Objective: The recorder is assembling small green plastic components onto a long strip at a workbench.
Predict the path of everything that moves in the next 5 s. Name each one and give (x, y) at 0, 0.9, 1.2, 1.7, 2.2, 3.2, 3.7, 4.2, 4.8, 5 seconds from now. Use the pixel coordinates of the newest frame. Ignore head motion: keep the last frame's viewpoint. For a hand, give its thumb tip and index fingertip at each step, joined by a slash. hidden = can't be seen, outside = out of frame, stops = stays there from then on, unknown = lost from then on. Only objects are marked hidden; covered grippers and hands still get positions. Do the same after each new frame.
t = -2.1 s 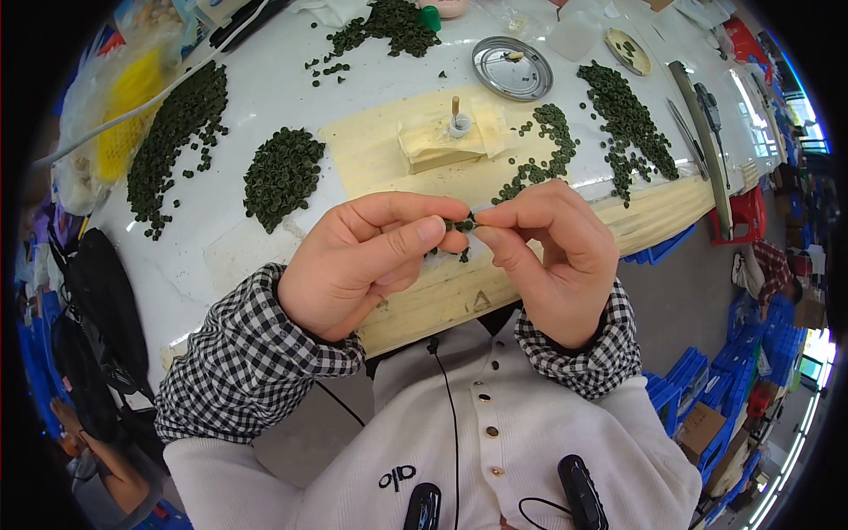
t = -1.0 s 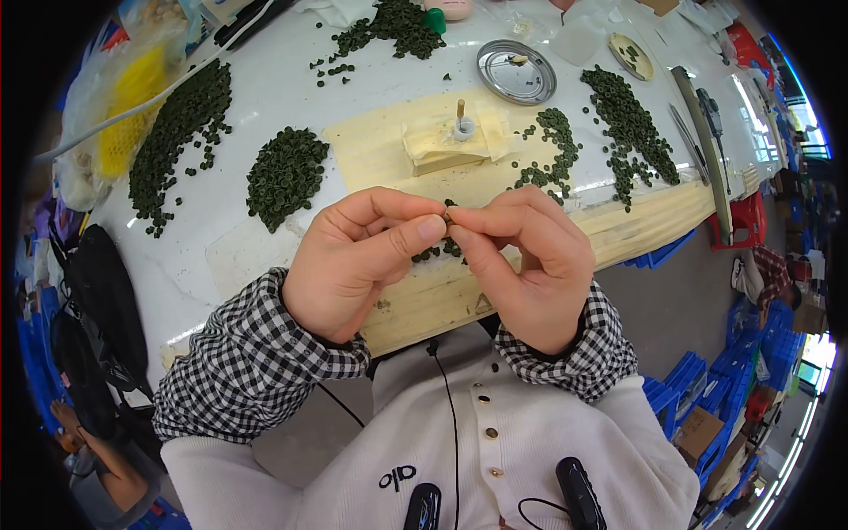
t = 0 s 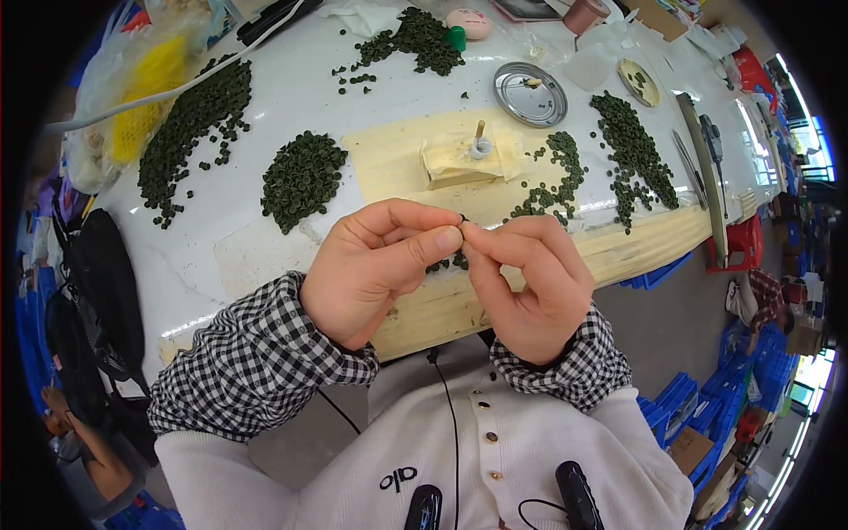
small green plastic cone piece: (461, 228) (469, 241) (470, 247) (465, 249) (449, 228) hidden hidden hidden hidden hidden
small green plastic cone piece: hidden hidden hidden hidden hidden hidden (455, 227) (463, 232) (465, 244) (468, 247)
handful of small green plastic pieces: hidden (393, 257) (395, 261) (393, 262) (382, 238) hidden hidden hidden hidden (391, 248)
left hand: (440, 234)/(451, 225) (450, 258)/(456, 245) (450, 265)/(459, 250) (450, 264)/(455, 255) (437, 242)/(440, 239) (439, 219)/(472, 221) (434, 225)/(464, 221) (437, 233)/(463, 223) (443, 248)/(451, 239) (453, 255)/(456, 241)
right hand: (479, 249)/(478, 229) (488, 247)/(482, 231) (490, 252)/(483, 236) (487, 252)/(480, 238) (509, 238)/(505, 227) (507, 233)/(502, 221) (492, 240)/(479, 228) (487, 244)/(478, 230) (481, 249)/(477, 238) (484, 251)/(478, 241)

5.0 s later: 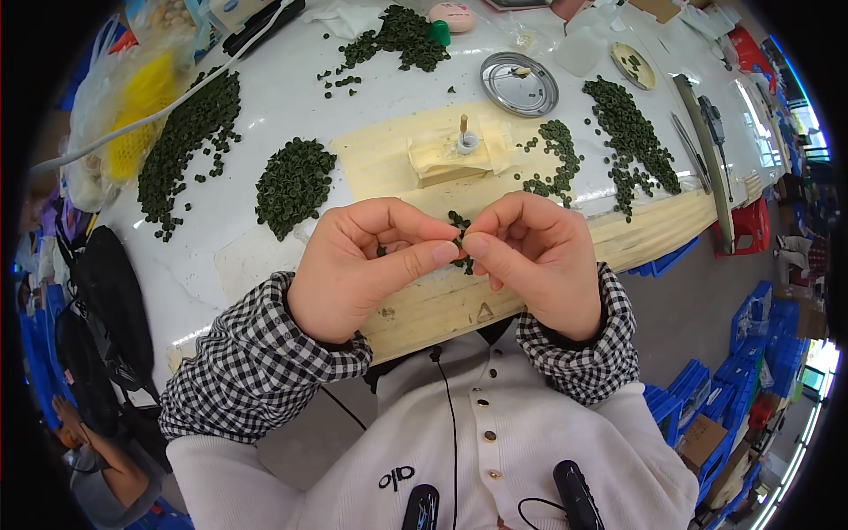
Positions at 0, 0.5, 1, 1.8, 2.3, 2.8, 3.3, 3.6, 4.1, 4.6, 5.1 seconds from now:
handful of small green plastic pieces: (382, 249) (381, 253) (380, 250) (377, 256) (378, 257) (379, 259) (379, 258) (375, 252) (380, 272) (383, 273) hidden
left hand: (444, 252)/(447, 238) (442, 259)/(443, 244) (443, 245)/(447, 237) (438, 248)/(443, 246) (438, 247)/(447, 246) (436, 256)/(443, 248) (437, 255)/(443, 253) (434, 245)/(431, 248) (407, 243)/(427, 195) (417, 211)/(450, 193) (412, 213)/(449, 218)
right hand: (475, 247)/(470, 237) (473, 252)/(470, 240) (476, 249)/(472, 238) (472, 249)/(467, 234) (474, 252)/(463, 238) (476, 251)/(464, 238) (476, 253)/(465, 236) (497, 233)/(495, 215) (497, 220)/(489, 190) (499, 221)/(492, 198) (498, 223)/(491, 206)

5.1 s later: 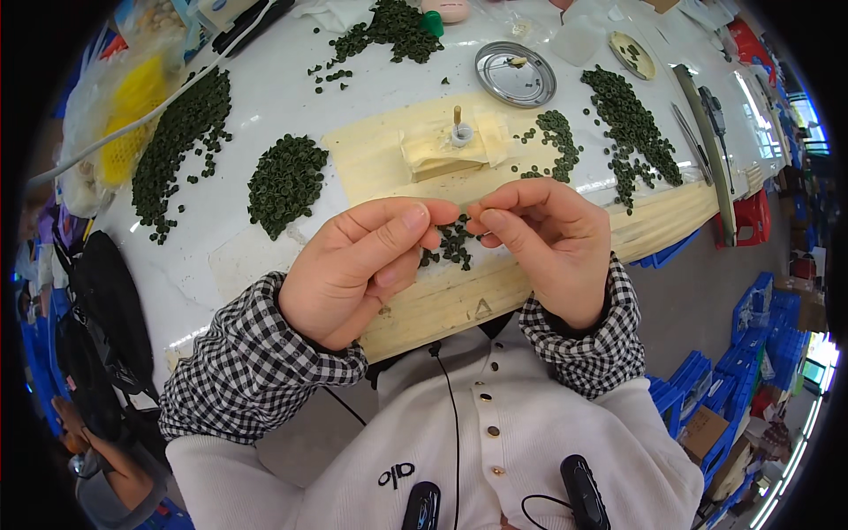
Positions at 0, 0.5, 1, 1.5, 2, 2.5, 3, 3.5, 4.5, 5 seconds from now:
small green plastic cone piece: hidden hidden (439, 223) (440, 228) (447, 240) (448, 238) (441, 228) (438, 227) (457, 251) (459, 250)
handful of small green plastic pieces: hidden hidden hidden hidden (386, 245) (378, 245) (369, 241) (370, 239) (383, 256) (390, 250)
left hand: (405, 210)/(444, 214) (407, 212)/(426, 222) (411, 223)/(440, 204) (413, 226)/(442, 212) (433, 251)/(439, 224) (433, 256)/(431, 240) (429, 246)/(426, 225) (423, 240)/(419, 220) (441, 256)/(454, 255) (438, 249)/(450, 251)
right hand: (494, 218)/(486, 200) (491, 230)/(480, 204) (496, 231)/(485, 206) (486, 245)/(484, 224) (477, 249)/(468, 227) (468, 251)/(457, 226) (468, 254)/(451, 222) (469, 265)/(452, 227) (475, 262)/(470, 237) (471, 259)/(467, 239)

